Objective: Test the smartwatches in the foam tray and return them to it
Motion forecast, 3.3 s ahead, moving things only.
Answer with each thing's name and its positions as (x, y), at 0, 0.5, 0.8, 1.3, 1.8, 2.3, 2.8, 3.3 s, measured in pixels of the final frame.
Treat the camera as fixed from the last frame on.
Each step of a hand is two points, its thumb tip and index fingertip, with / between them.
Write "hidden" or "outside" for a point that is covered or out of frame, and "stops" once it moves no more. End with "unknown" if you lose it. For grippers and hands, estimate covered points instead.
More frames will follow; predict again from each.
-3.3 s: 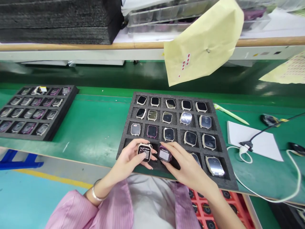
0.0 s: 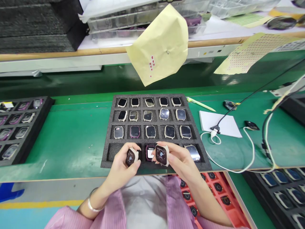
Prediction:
silver smartwatch: (132, 156) (129, 156) (127, 156) (135, 152) (138, 156) (137, 156) (134, 154) (125, 151)
silver smartwatch: (162, 155) (164, 153) (167, 156) (163, 152) (163, 154) (163, 156) (171, 153) (172, 152)
right hand: (165, 153)/(158, 143) (167, 151)/(159, 141) (172, 155)/(164, 143) (168, 150)/(159, 138) (164, 152)/(158, 138) (160, 165)/(158, 139) (173, 159)/(166, 143) (187, 150)/(189, 145)

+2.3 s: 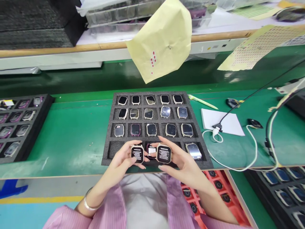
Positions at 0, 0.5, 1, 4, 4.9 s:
silver smartwatch: (137, 154) (134, 153) (126, 149) hidden (136, 151)
silver smartwatch: (164, 154) (172, 151) (173, 151) hidden hidden
silver smartwatch: (193, 151) (192, 151) (191, 150) (166, 155) (165, 152)
left hand: (137, 155)/(141, 142) (139, 151)/(140, 142) (131, 153)/(131, 138) unknown
right hand: (161, 163)/(159, 137) (174, 158)/(167, 141) (188, 148)/(191, 143) (169, 157)/(161, 144) (170, 150)/(160, 136)

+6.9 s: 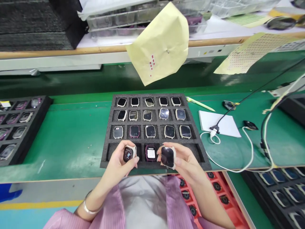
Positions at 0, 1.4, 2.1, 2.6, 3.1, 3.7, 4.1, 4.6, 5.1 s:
silver smartwatch: (129, 153) (133, 158) (130, 158) (135, 153) (137, 155) (137, 154) (134, 153) (133, 152) (121, 153)
silver smartwatch: (168, 157) (162, 159) (167, 162) (161, 156) (162, 157) (163, 158) (188, 153) (190, 158) (190, 158)
silver smartwatch: (185, 132) (185, 132) (185, 132) (185, 132) (185, 132) (185, 132) (185, 132) (183, 130) (186, 138)
left hand: (138, 155)/(133, 146) (141, 159)/(137, 152) (138, 160)/(133, 153) (142, 157)/(138, 145) (136, 157)/(141, 143) (137, 156)/(140, 142) (137, 152)/(139, 142) (133, 151)/(137, 141) (123, 151)/(125, 142)
right hand: (174, 158)/(165, 143) (165, 161)/(158, 147) (170, 164)/(163, 149) (166, 154)/(158, 139) (164, 155)/(159, 139) (161, 170)/(158, 140) (188, 157)/(186, 145) (188, 136)/(182, 129) (183, 139)/(185, 133)

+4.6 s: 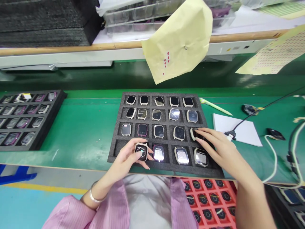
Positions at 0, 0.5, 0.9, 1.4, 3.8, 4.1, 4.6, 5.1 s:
silver smartwatch: (141, 151) (128, 151) (136, 149) (141, 156) hidden (143, 156) (145, 157) (146, 158)
silver smartwatch: (196, 134) (199, 143) (211, 155) (169, 160) (175, 169) (170, 159) (172, 156) (173, 157)
left hand: (141, 150)/(145, 140) (131, 149)/(133, 141) (140, 149)/(140, 139) (153, 160)/(148, 146) unknown
right hand: (201, 141)/(194, 132) (195, 143)/(197, 137) (205, 151)/(209, 149) (173, 163)/(163, 146) (178, 178)/(171, 157) (175, 162)/(166, 144) (174, 157)/(168, 140) (172, 155)/(168, 140)

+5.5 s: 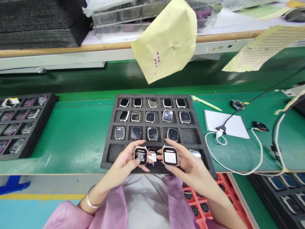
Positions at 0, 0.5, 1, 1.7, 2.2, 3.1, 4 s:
silver smartwatch: (141, 155) (138, 154) (130, 151) (136, 152) (136, 156) (136, 159) (133, 157)
silver smartwatch: (170, 156) (189, 136) stops
silver smartwatch: (173, 134) (173, 134) (171, 135) (158, 147) (164, 156) (164, 159) (166, 157)
left hand: (142, 158)/(146, 141) (143, 154)/(145, 142) (136, 158)/(135, 137) (142, 156)/(142, 138) (145, 161)/(143, 150) (143, 162)/(141, 158) (142, 157)/(137, 154)
right hand: (168, 164)/(167, 139) (189, 140)/(187, 126) (169, 132)/(169, 130) (164, 147)/(154, 133) (169, 160)/(159, 142) (167, 162)/(158, 144) (170, 159)/(159, 142)

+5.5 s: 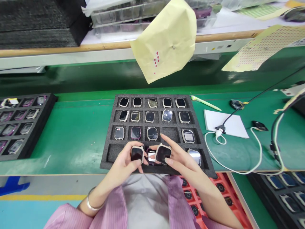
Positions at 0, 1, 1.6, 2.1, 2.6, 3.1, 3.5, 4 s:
silver smartwatch: (163, 154) (163, 160) (168, 158) (168, 159) (169, 157) (165, 155) (167, 155) (167, 156)
left hand: (142, 159)/(142, 145) (142, 162)/(139, 156) (143, 162)/(139, 156) (144, 160)/(138, 154) (143, 159)/(137, 153) (144, 158)/(142, 145) (138, 157)/(144, 143) (139, 158)/(145, 144)
right hand: (167, 156)/(161, 135) (168, 163)/(158, 147) (171, 160)/(161, 144) (171, 162)/(162, 145) (173, 159)/(164, 143) (170, 156)/(161, 138) (170, 155)/(163, 136) (167, 154)/(162, 137)

